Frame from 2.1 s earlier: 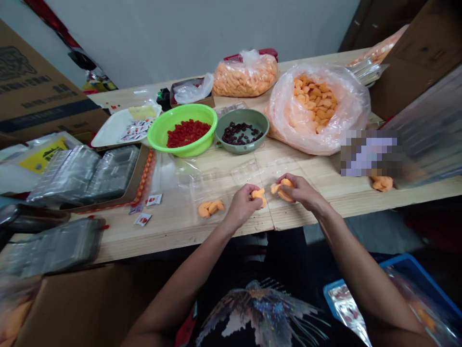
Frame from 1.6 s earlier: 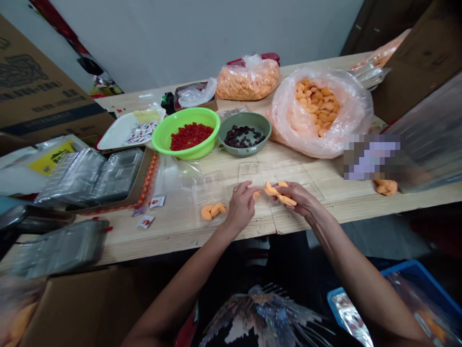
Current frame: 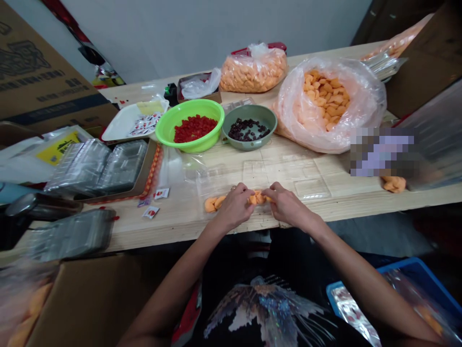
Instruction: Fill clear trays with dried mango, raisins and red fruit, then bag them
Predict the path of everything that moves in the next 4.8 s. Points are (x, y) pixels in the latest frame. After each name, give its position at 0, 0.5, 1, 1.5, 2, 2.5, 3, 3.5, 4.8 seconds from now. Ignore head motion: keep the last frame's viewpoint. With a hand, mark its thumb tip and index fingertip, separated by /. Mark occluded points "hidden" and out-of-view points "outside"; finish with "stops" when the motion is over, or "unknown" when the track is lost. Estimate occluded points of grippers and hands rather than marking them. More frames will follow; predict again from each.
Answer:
clear plastic compartment tray: (307, 179) (307, 179) (307, 179) (307, 179) (308, 182) (304, 189) (310, 198) (295, 186) (287, 179)
bunch of dried mango slices: hidden (294, 176) (342, 168) (330, 177) (331, 173) (328, 190) (331, 200) (317, 197) (292, 192)
left hand: (252, 202)/(256, 195) (296, 183)/(292, 173) (311, 172)/(316, 165) (319, 191)/(322, 192) (309, 187)/(321, 182) (300, 190)/(302, 192) (297, 202)/(300, 200) (281, 186)/(288, 182) (290, 190)/(291, 187)
right hand: (273, 205)/(262, 199) (297, 171)/(293, 170) (343, 168)/(342, 163) (343, 178)/(337, 170) (350, 173)/(335, 168) (336, 185)/(328, 178) (329, 195)/(322, 188) (322, 187)/(306, 176) (302, 197)/(296, 191)

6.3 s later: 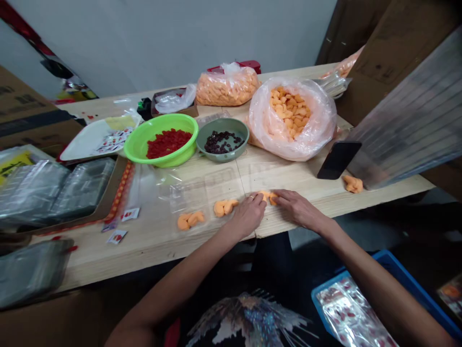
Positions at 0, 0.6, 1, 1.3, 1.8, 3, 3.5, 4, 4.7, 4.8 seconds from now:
clear plastic compartment tray: (263, 185) (274, 187) stops
handful of dark raisins: hidden hidden hidden (202, 147) (206, 142) (202, 184) (234, 175) (244, 171) (283, 164) (287, 164)
left hand: (264, 210)/(264, 208) (217, 234)/(213, 210) (226, 238)/(223, 213) (227, 233)/(221, 209) (150, 200)/(155, 197) (194, 191)/(201, 190) (200, 189)/(207, 187) (207, 185)/(210, 184) (255, 169)/(257, 171) (263, 167)/(266, 169)
right hand: (286, 208)/(269, 201) (264, 196)/(253, 180) (207, 153)/(203, 147) (204, 157)/(204, 152) (201, 139)/(204, 139) (206, 182)/(204, 183) (237, 175)/(233, 175) (245, 175)/(239, 171) (285, 169)/(279, 167) (288, 169)/(282, 167)

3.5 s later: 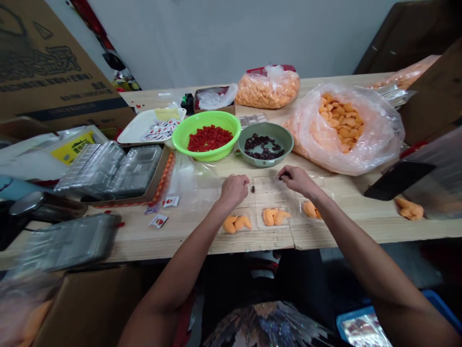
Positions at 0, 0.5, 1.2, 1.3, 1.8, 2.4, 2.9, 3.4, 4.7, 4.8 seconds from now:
handful of dark raisins: (282, 177) (291, 175) (334, 175) (337, 176) (320, 178) (319, 181) (318, 185) stops
handful of red dried fruit: hidden hidden hidden hidden hidden hidden hidden hidden (217, 134) (218, 144)
left hand: (245, 186)/(249, 185) (252, 183)/(253, 183) (303, 175)/(304, 177) (313, 174)/(313, 177) (308, 180)/(317, 179) (312, 184)/(315, 187) (272, 184)/(276, 185) (262, 181)/(263, 183) (201, 167)/(204, 165) (203, 158)/(203, 156)
right hand: (284, 178)/(278, 178) (291, 179)/(283, 174) (339, 179)/(330, 176) (341, 180)/(332, 177) (344, 184)/(331, 175) (329, 183)/(322, 180) (303, 184)/(293, 181) (283, 178)/(281, 179) (209, 134)/(207, 130) (208, 143)/(206, 139)

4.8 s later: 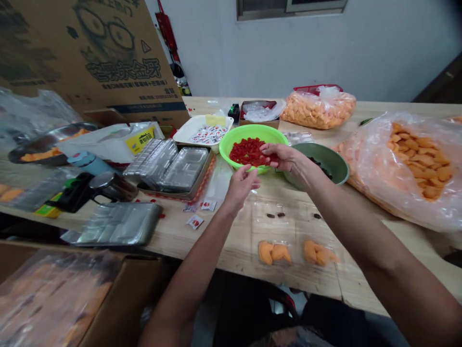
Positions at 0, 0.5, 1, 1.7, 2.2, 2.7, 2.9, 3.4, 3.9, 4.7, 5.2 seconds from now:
handful of red dried fruit: (273, 158) (283, 194) (273, 199) (287, 199) (301, 204) (320, 210) (345, 216) (361, 216) (351, 217) (358, 213) (330, 203)
left hand: (257, 170)/(255, 167) (255, 199)/(256, 197) (263, 215)/(268, 216) (274, 205)/(271, 207) (270, 195)/(269, 198) (254, 193)/(257, 193) (259, 194)/(258, 195) (268, 194)/(269, 196) (284, 208)/(286, 209) (279, 184)/(281, 187) (315, 210)/(314, 215)
right hand: (264, 156)/(262, 151) (281, 199)/(278, 199) (279, 207)/(271, 205) (288, 208)/(282, 202) (290, 208)/(284, 205) (314, 210)/(312, 209) (339, 213)/(333, 204) (351, 211)/(345, 206) (339, 209)/(334, 209) (348, 206)/(346, 208) (330, 208)/(324, 208)

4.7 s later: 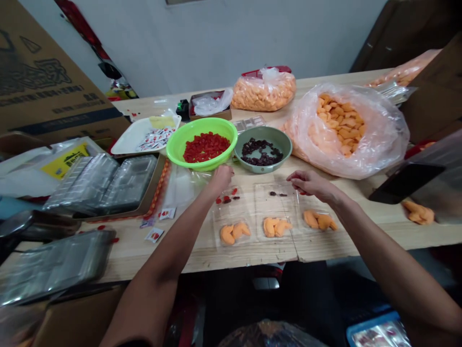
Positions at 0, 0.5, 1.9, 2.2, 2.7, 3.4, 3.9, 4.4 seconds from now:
handful of red dried fruit: (297, 185) (275, 183) (286, 180) (323, 174) (324, 180) (317, 185) (299, 182) (303, 173)
left hand: (232, 176)/(235, 179) (264, 193)/(265, 197) (271, 183)/(277, 182) (269, 186)/(275, 188) (305, 179)/(311, 179) (316, 186)/(318, 189) (299, 171)/(303, 170) unknown
right hand: (287, 181)/(288, 183) (277, 187)/(273, 188) (293, 181)/(284, 180) (329, 178)/(320, 177) (338, 184)/(328, 182) (334, 189)/(327, 187) (312, 185)/(306, 183) (309, 171)/(303, 169)

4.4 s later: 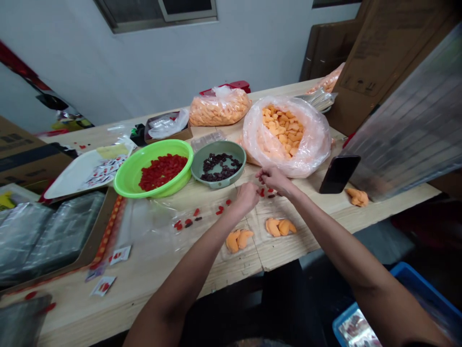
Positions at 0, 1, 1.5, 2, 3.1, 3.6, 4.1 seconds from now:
handful of red dried fruit: (263, 180) (271, 193) stops
small white and red sachet: (120, 254) (120, 254) (120, 254) (120, 254) (94, 279) (146, 229) (192, 240)
small white and red sachet: (103, 286) (103, 286) (103, 286) (103, 286) hidden (133, 273) (183, 246)

